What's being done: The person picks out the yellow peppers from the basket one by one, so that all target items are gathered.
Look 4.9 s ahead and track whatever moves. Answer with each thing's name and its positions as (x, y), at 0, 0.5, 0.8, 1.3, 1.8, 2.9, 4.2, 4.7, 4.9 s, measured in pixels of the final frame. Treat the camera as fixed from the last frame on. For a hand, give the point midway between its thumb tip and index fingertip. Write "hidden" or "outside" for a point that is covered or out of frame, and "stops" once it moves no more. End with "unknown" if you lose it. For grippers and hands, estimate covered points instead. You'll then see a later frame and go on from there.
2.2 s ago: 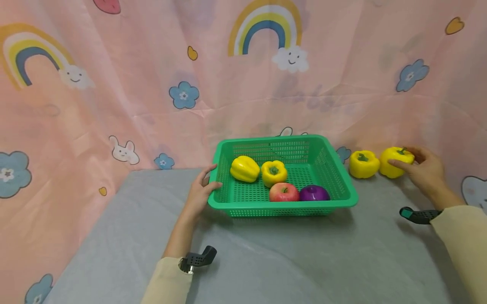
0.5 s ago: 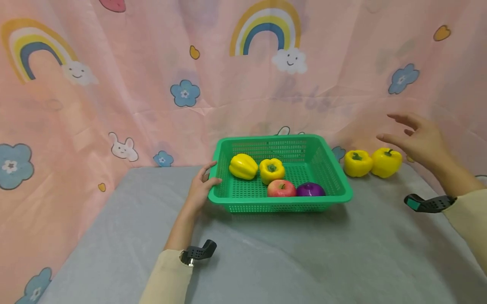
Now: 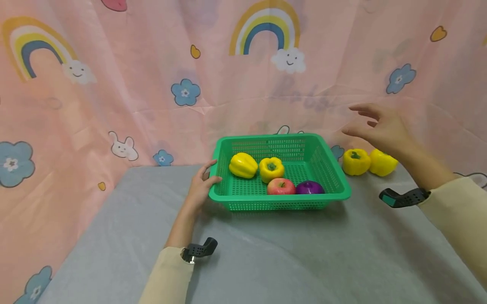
squat yellow bell pepper: (272, 170) (272, 170) (272, 170) (272, 170) (272, 170) (269, 169) (271, 163) (288, 162) (300, 163)
right hand: (352, 118) (311, 134) (294, 142) (277, 149) (271, 159) (269, 165) (271, 161) (288, 159) (299, 159)

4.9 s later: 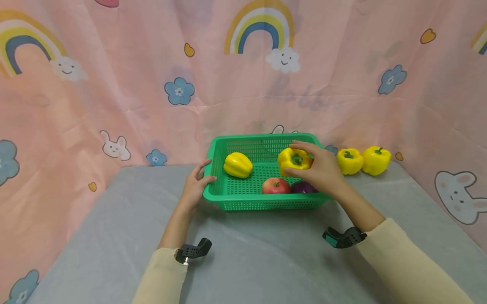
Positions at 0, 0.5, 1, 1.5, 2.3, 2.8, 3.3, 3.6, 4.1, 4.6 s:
squat yellow bell pepper: (294, 162) (326, 162) (342, 164) (340, 163) (346, 158) (356, 159) (359, 166) (360, 169) (357, 175) (357, 175)
right hand: (294, 158) (323, 157) (340, 158) (338, 157) (346, 159) (356, 158) (358, 164) (359, 167) (358, 173) (356, 175)

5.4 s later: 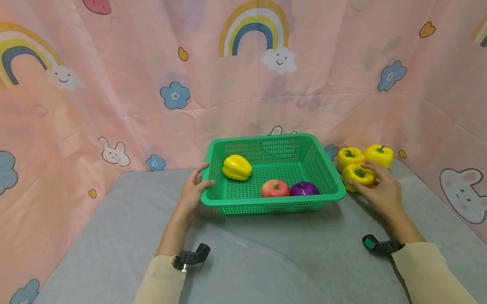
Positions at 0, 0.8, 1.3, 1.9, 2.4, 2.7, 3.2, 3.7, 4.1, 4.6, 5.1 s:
right hand: (361, 174) (362, 172) (368, 159) (319, 147) (268, 143) (252, 143) (246, 149) (242, 155) (237, 157) (237, 159) (236, 162)

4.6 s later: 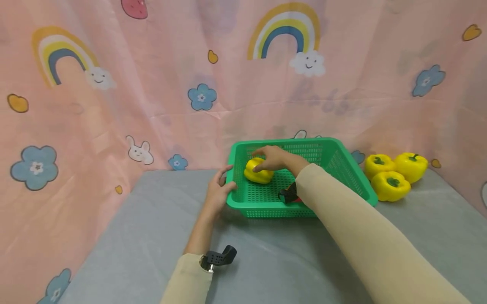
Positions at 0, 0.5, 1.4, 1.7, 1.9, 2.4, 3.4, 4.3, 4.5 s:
long yellow bell pepper: (259, 171) (258, 170) (265, 163) (271, 159) (276, 159) (284, 164) (335, 163) (414, 157) (430, 157)
right hand: (259, 162) (258, 164) (267, 156) (274, 152) (279, 153) (288, 159) (342, 161) (423, 156) (440, 153)

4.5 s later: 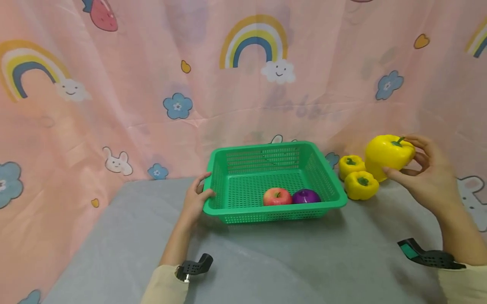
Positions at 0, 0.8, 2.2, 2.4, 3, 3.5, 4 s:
long yellow bell pepper: (390, 156) (407, 162) (398, 179) (397, 180) (396, 184) stops
right hand: (398, 152) (417, 155) (405, 171) (404, 173) (401, 176) stops

